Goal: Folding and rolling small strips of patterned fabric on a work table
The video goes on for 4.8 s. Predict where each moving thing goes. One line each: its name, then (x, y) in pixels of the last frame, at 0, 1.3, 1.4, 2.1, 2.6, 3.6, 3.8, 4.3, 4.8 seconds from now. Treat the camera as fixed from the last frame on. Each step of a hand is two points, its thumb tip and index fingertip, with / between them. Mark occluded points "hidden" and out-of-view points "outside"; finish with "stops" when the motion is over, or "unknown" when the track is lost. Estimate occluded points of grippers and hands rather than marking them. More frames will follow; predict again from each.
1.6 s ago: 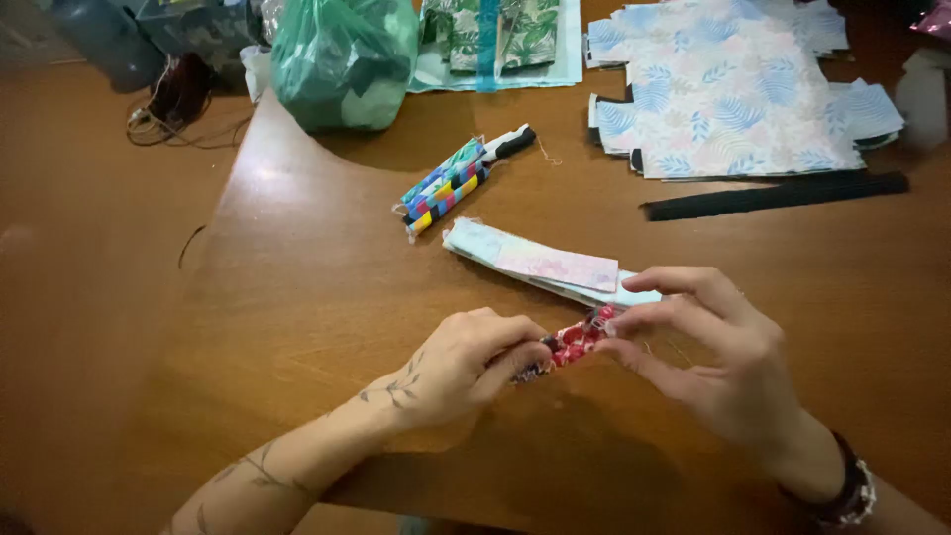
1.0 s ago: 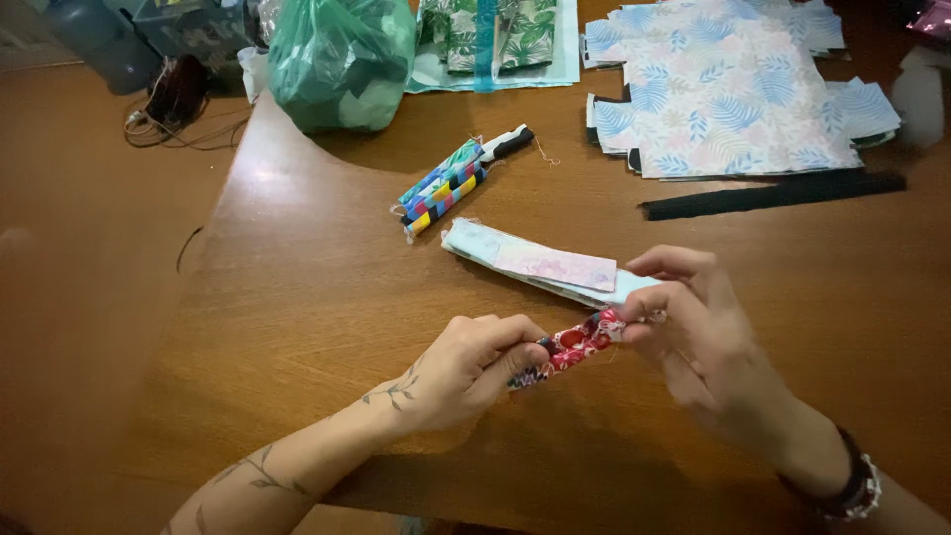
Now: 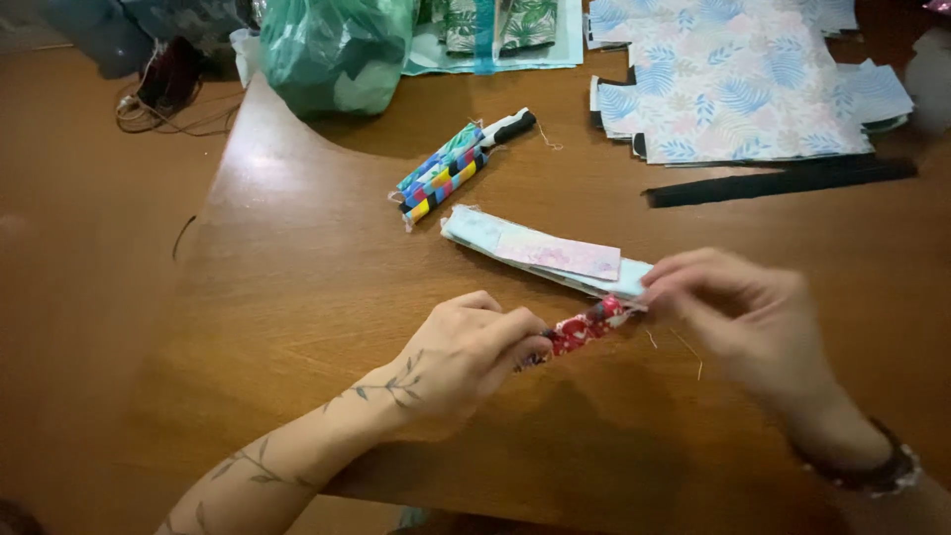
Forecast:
red floral patterned fabric strip: (572, 333) (566, 312) (570, 302) (558, 337) (556, 300) (429, 170) stops
pink patterned fabric strip: (557, 253) (557, 253) (557, 253) (557, 253) (557, 253) (555, 251) (548, 248) (580, 281) (575, 292)
stack of light blue fabric strips: (550, 267) (550, 267) (550, 267) (550, 267) (550, 267) (545, 263) (549, 270) (542, 249) (542, 249)
left hand: (546, 344)/(539, 340) (520, 295)/(521, 293) (506, 274)/(508, 280) (541, 345)/(549, 342) (501, 293)/(512, 311) (545, 265)/(554, 236) (549, 270)/(556, 225) (549, 284)/(573, 265) (547, 296)/(570, 278)
right hand: (651, 299)/(640, 300) (624, 329)/(623, 312) (632, 319)/(633, 303) (588, 370)/(586, 303) (624, 314)/(607, 285) (610, 293)/(605, 284) (621, 283)/(619, 265) (638, 280)/(646, 270) (632, 290)/(646, 283)

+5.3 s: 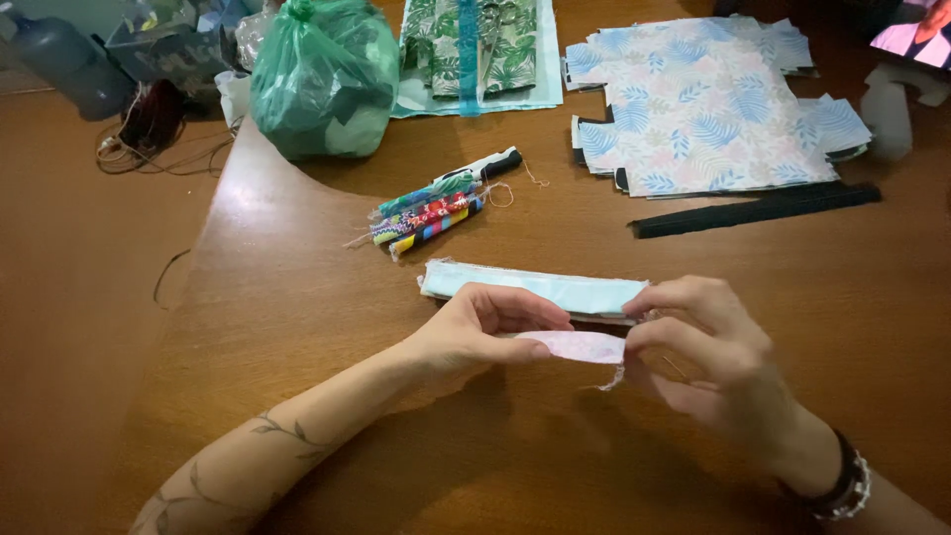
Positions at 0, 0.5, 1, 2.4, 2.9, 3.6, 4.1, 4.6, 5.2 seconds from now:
pink patterned fabric strip: (569, 346) (570, 363) (578, 386) (579, 382) (571, 396) (540, 410) (562, 455) (553, 465) (569, 476)
left hand: (549, 354)/(564, 325) (556, 371)/(572, 351) (568, 395)/(586, 384) (578, 369)/(598, 341) (579, 366)/(599, 338) (584, 361)/(585, 368) (580, 387)/(592, 382) (581, 378)/(588, 379) (588, 415)/(585, 402)
right hand: (629, 355)/(630, 352) (580, 423)/(554, 366) (581, 416)/(565, 388) (606, 360)/(602, 334) (605, 360)/(602, 339) (601, 378)/(597, 375) (601, 394)/(605, 389) (605, 398)/(605, 394) (608, 408)/(612, 403)

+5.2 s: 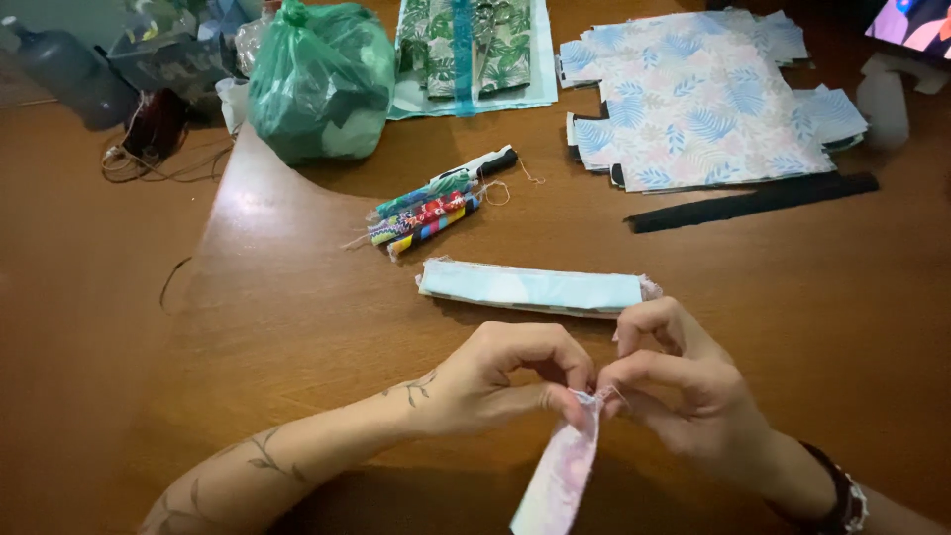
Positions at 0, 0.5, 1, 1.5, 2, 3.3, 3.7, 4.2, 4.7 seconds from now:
pink patterned fabric strip: (563, 468) (572, 481) (575, 420) (561, 455) (564, 443) (553, 412) (541, 376) (541, 394) (541, 411)
left hand: (580, 407)/(578, 395) (574, 420)/(569, 432) (572, 393)/(575, 389) (578, 419)/(589, 405) (577, 431)/(580, 413) (548, 415)/(537, 402) (571, 337)/(521, 367) (580, 372)/(536, 390) (553, 437)/(511, 412)
right hand: (603, 401)/(606, 395) (586, 420)/(597, 420) (619, 400)/(616, 361) (615, 391)/(605, 398) (605, 408)/(601, 403) (585, 431)/(561, 411) (586, 503)/(525, 376) (563, 485)/(510, 408) (561, 465)/(551, 422)

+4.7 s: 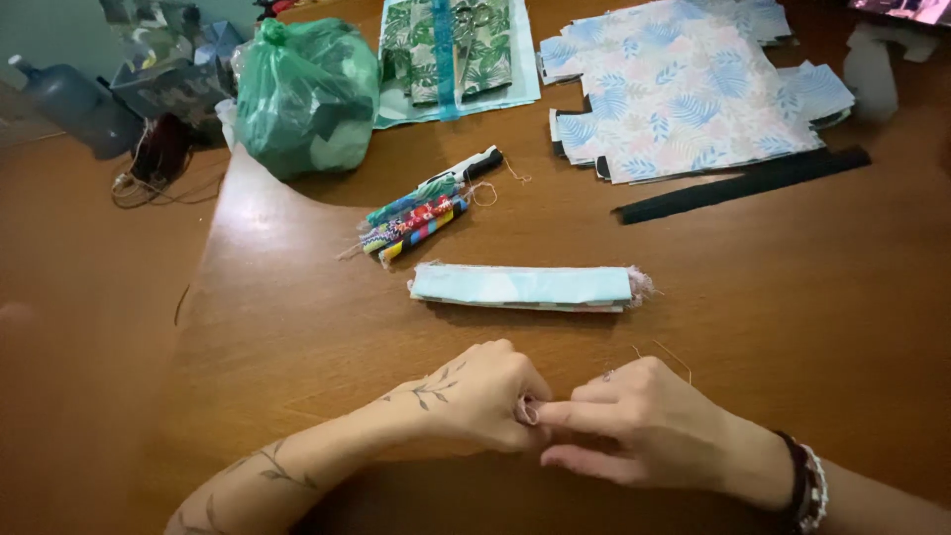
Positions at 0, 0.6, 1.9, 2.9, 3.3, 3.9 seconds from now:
pink patterned fabric strip: (528, 409) hidden hidden (545, 396) (543, 415) hidden
left hand: (541, 434)/(498, 411) (562, 471)/(553, 449) (561, 366)/(534, 382) (565, 444)/(614, 379) (566, 446)/(567, 432) (552, 428)/(522, 426)
right hand: (548, 461)/(536, 419) (547, 505)/(558, 450) (553, 518)/(493, 400) (552, 422)/(558, 368) (583, 412)/(567, 412) (554, 448)/(548, 438)

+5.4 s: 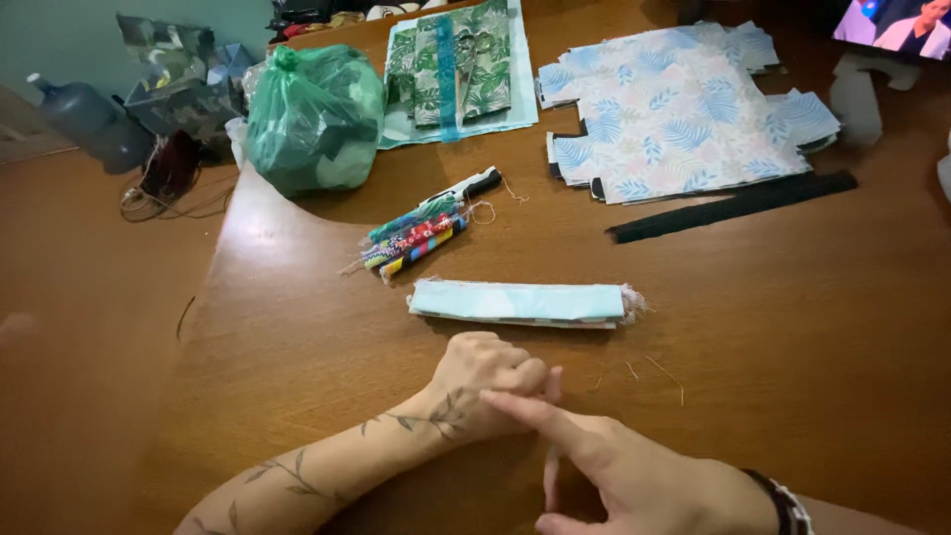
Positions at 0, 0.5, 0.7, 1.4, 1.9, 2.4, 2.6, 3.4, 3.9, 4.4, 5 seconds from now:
pink patterned fabric strip: hidden hidden hidden hidden (556, 356) (566, 371) (571, 389) (550, 368) (558, 371) (549, 371) (551, 378)
left hand: (553, 366)/(514, 390) (568, 434)/(556, 420) (557, 378)/(535, 384) (566, 394)/(531, 409) (539, 380)/(537, 355) (549, 385)/(532, 413) (547, 395)/(522, 439) (518, 369)/(468, 396) (532, 378)/(506, 413) (510, 367)/(458, 370) (550, 386)/(546, 381)
right hand: (537, 525)/(487, 400) (525, 531)/(478, 389) (532, 498)/(504, 359) (539, 501)/(498, 358) (559, 379)/(556, 279) (556, 420)/(543, 348) (549, 419)/(545, 396) (634, 366)/(629, 359) (578, 379)/(572, 359) (601, 384)/(607, 378) (561, 398)/(564, 385)

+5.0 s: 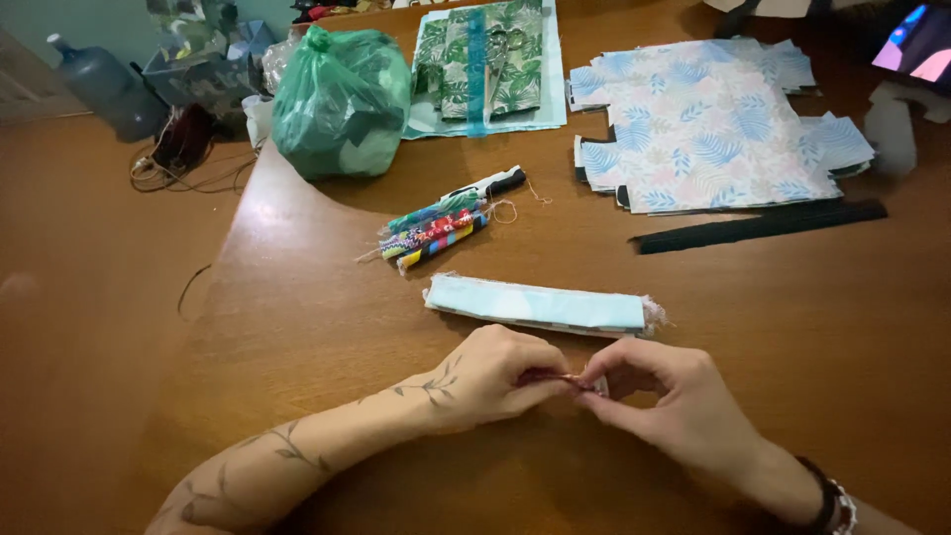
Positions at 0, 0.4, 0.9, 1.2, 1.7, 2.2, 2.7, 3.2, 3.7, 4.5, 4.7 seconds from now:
pink patterned fabric strip: (571, 382) (539, 334) (582, 374) (576, 383) (564, 382) (571, 380) (572, 384) (564, 364) (588, 385) (583, 356) (569, 324)
left hand: (568, 390)/(564, 384) (520, 338)/(515, 338) (562, 367)/(574, 367) (574, 374)/(572, 378) (570, 372)/(567, 375) (574, 407)/(575, 386) (570, 396)/(573, 393) (563, 367)/(566, 370) (583, 407)/(588, 399) (553, 376)/(564, 370) (502, 329)/(531, 332)
right hand: (580, 402)/(584, 390) (646, 358)/(645, 334) (610, 389)/(589, 371) (607, 395)/(591, 378) (606, 369)/(595, 355) (589, 382)/(588, 379) (646, 330)/(641, 328) (681, 356)/(663, 349) (590, 395)/(587, 381) (642, 337)/(625, 340) (660, 319)/(644, 315)

